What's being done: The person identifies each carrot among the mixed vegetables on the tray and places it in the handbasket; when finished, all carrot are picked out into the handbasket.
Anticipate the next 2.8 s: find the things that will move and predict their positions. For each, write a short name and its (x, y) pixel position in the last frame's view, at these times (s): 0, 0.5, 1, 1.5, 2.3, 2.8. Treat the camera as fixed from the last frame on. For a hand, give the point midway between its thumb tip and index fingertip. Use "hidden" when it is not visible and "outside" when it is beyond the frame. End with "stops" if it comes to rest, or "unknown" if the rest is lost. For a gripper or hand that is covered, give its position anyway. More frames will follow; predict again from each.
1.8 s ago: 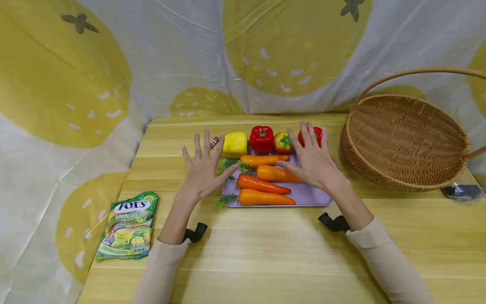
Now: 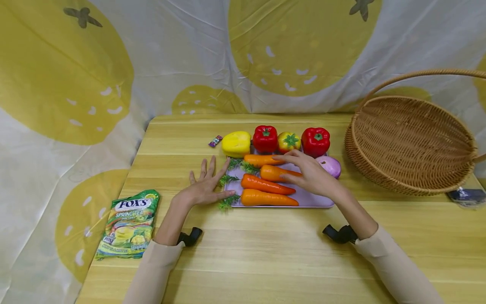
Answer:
orange carrot with green top: (278, 174) (278, 174) (278, 175) (277, 174) (349, 139) (409, 132)
right hand: (271, 169) (268, 169) (268, 173) (267, 170) (340, 133) (394, 122)

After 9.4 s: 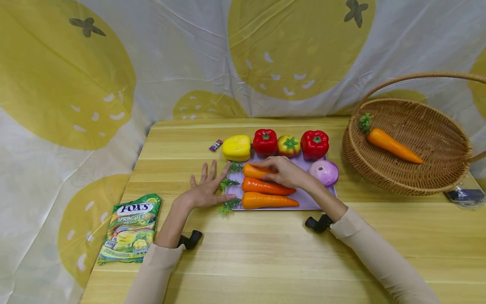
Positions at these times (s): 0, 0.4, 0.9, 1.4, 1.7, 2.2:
orange carrot with green top: (263, 173) (265, 173) (274, 174) (279, 172) (287, 167) hidden
right hand: (252, 171) (255, 172) (264, 172) (269, 170) (278, 165) unknown

